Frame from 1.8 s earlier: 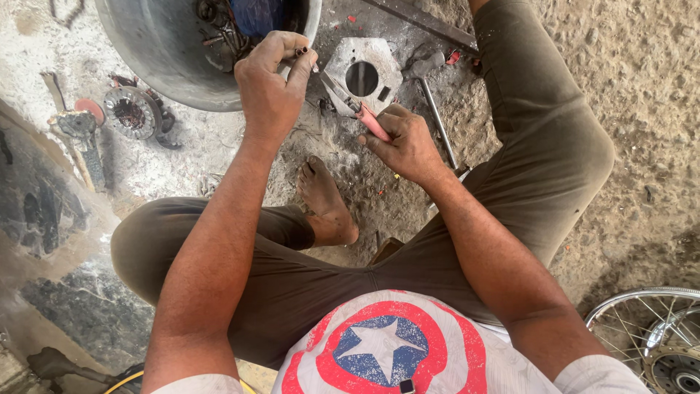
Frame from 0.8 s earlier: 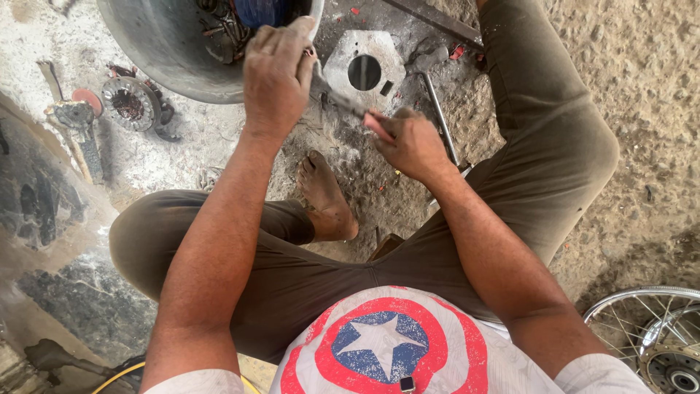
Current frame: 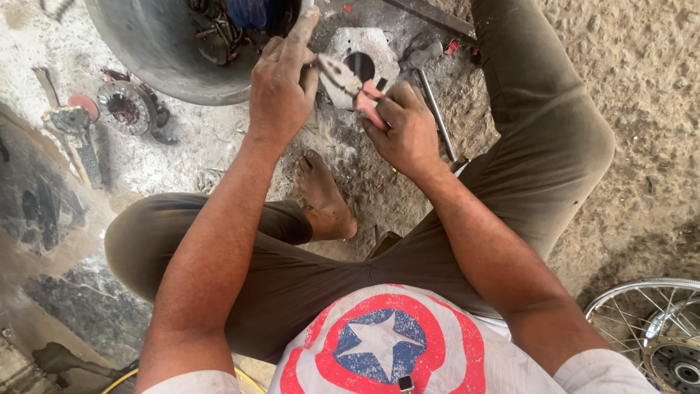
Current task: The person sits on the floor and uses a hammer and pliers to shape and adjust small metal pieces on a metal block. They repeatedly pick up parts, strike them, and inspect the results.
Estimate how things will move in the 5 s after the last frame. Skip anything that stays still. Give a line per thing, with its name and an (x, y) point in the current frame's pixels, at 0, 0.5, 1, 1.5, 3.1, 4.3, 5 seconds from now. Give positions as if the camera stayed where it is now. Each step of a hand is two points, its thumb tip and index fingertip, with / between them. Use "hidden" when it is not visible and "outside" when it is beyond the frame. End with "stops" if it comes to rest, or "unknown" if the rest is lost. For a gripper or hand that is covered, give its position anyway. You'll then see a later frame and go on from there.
pink-handled pliers: (361, 94) (381, 76) (387, 70) (384, 73) (394, 144) (397, 150) (360, 80)
small thin metal tube: (313, 62) (320, 54) (327, 70) (311, 52) hidden (159, 195) (264, 50)
left hand: (317, 66)/(311, 13) (315, 54)/(309, 53) (324, 72)/(316, 68) (311, 56)/(307, 54) (136, 195)/(131, 197) (154, 190)/(154, 185) (281, 60)/(273, 51)
right hand: (365, 123)/(381, 117) (374, 109)/(390, 107) (381, 107)/(400, 105) (377, 110)/(398, 112) (405, 143)/(418, 142) (405, 155)/(419, 155) (371, 112)/(400, 117)

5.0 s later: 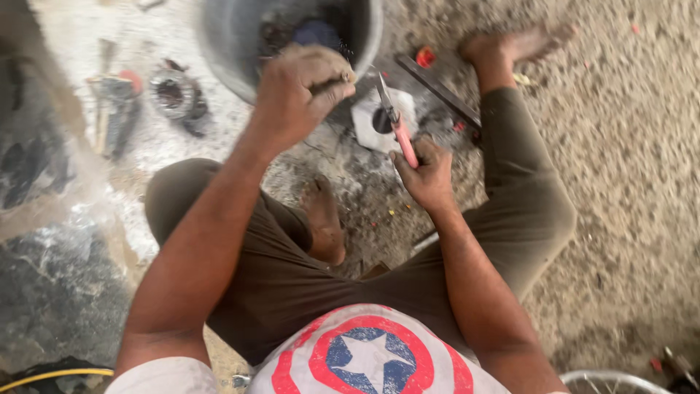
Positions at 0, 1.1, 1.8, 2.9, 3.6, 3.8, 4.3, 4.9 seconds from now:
pink-handled pliers: (397, 125) (390, 131) (380, 132) (374, 214) stops
metal ball-peen hammer: (433, 149) (433, 149) (433, 149) (435, 153) (438, 148) (446, 131) (389, 137) (396, 128)
small thin metal tube: (345, 77) (337, 79) (341, 82) (359, 144) (360, 125) stops
left hand: (355, 87)/(350, 79) (340, 69)/(341, 76) (347, 72)/(341, 80) (361, 146)/(359, 145) (359, 126)/(354, 125) (358, 118)/(358, 119) (359, 125)/(357, 124) (359, 124)/(357, 127)
right hand: (395, 154)/(418, 164) (382, 163)/(395, 173) (374, 168)/(387, 161) (425, 159)/(442, 157) (427, 143)/(429, 151) (435, 137)/(433, 151) (384, 138)/(383, 151) (393, 130)/(389, 147)

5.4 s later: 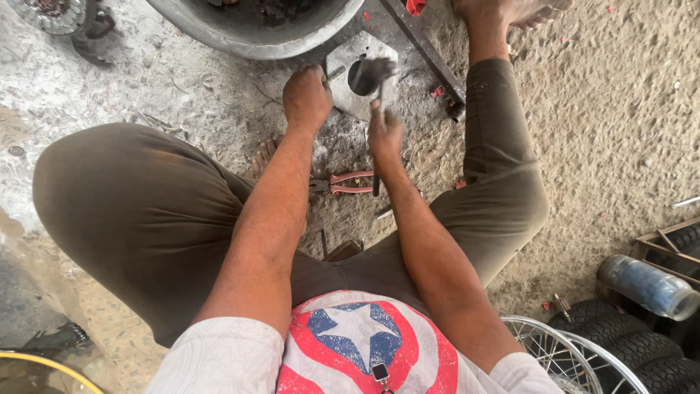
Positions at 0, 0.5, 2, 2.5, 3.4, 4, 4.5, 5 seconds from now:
metal ball-peen hammer: (380, 93) (360, 101) (381, 91) (377, 88) (354, 102) (379, 89) (361, 98) (354, 97)
left hand: (328, 75)/(324, 72) (330, 85)/(328, 78) (329, 73)/(345, 58) (324, 58)/(325, 62) (326, 72)/(330, 34) (325, 70)/(332, 46) (319, 67)/(325, 35) (319, 68)/(326, 39)
right hand: (374, 91)/(368, 100) (355, 100)/(356, 122) (369, 88)/(369, 110) (365, 87)/(369, 112) (350, 103)/(351, 120) (367, 84)/(363, 96) (352, 92)/(355, 113) (347, 99)/(348, 117)

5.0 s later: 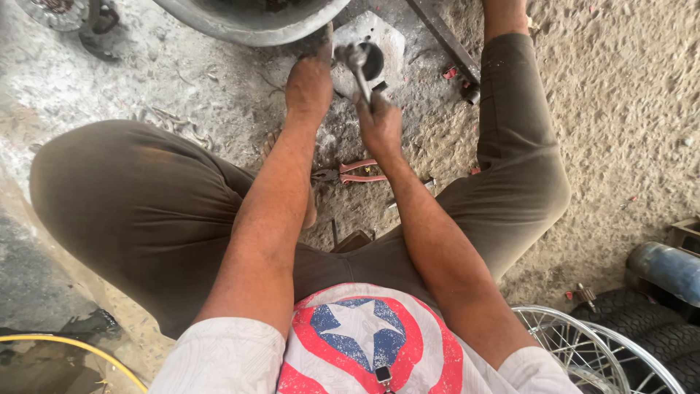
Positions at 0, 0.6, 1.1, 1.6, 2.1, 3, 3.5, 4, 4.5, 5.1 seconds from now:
metal ball-peen hammer: (361, 81) (373, 74) (355, 85) (374, 74) (364, 82) (374, 73) (367, 78) (372, 76) (361, 81) (370, 82)
left hand: (324, 51)/(330, 20) (324, 54)/outside (329, 51)/(331, 25) (324, 56)/(322, 41) (328, 53)/(327, 44) (332, 64)/(325, 59) (331, 64)/(325, 59) (333, 64)/(328, 61) (332, 64)/(329, 62) (335, 69)/(327, 69)
right hand: (353, 83)/(355, 102) (362, 74)/(359, 90) (343, 87)/(347, 105) (360, 67)/(364, 93) (355, 82)/(357, 99) (361, 73)/(361, 91) (355, 81)/(360, 99) (358, 75)/(358, 92) (352, 82)/(356, 103) (360, 82)/(357, 96)

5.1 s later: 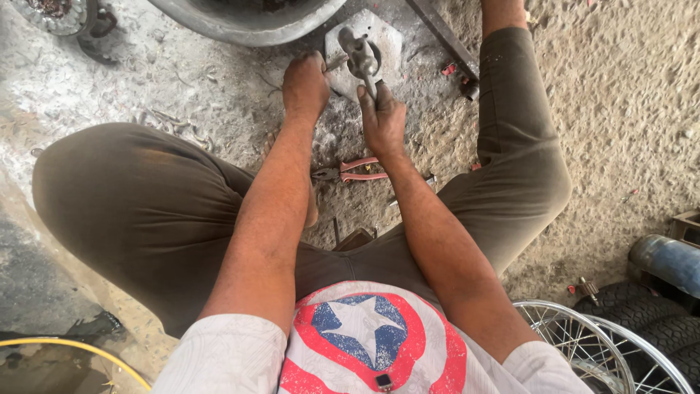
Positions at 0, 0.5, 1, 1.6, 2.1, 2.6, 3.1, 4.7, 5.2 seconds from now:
metal ball-peen hammer: (369, 80) (360, 84) (355, 88) (359, 85) (350, 92) (360, 81) (366, 78) (352, 143) (352, 143)
small thin metal tube: (334, 65) (326, 68) (325, 74) (326, 72) (325, 73) (330, 71) (331, 67) (384, 80) (389, 107)
left hand: (333, 68)/(325, 67) (335, 67)/(323, 61) (336, 73)/(323, 66) (336, 73)/(324, 68) (334, 72)/(325, 72) (336, 77)/(325, 72) (330, 79)/(325, 75) (378, 93)/(379, 82) unknown
right hand: (358, 79)/(356, 94) (352, 88)/(355, 104) (351, 91)/(357, 107) (353, 91)/(357, 107) (347, 94)/(354, 109) (355, 85)/(358, 103) (359, 84)/(360, 99) (379, 77)/(382, 71) (378, 105)/(386, 105)

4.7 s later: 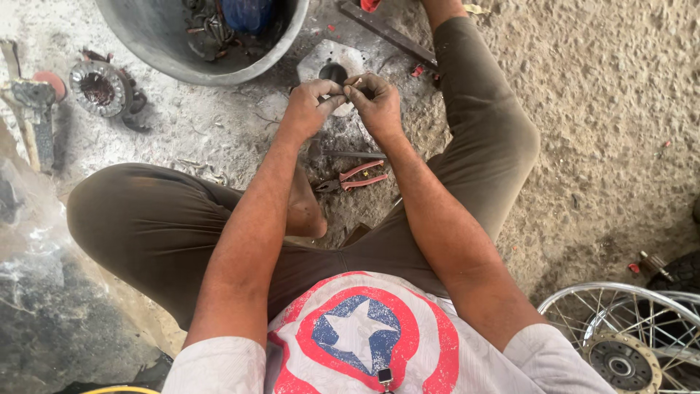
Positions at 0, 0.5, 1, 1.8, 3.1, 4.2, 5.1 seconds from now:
small thin metal tube: (348, 88) (359, 110) (347, 95) (341, 85) hidden (349, 98) (349, 98)
right hand: (342, 86)/(344, 81) (350, 110)/(355, 108) (346, 90)/(350, 89) (346, 92)/(351, 92) (349, 87)/(351, 88) (353, 96)/(353, 95) (353, 96)/(355, 94)

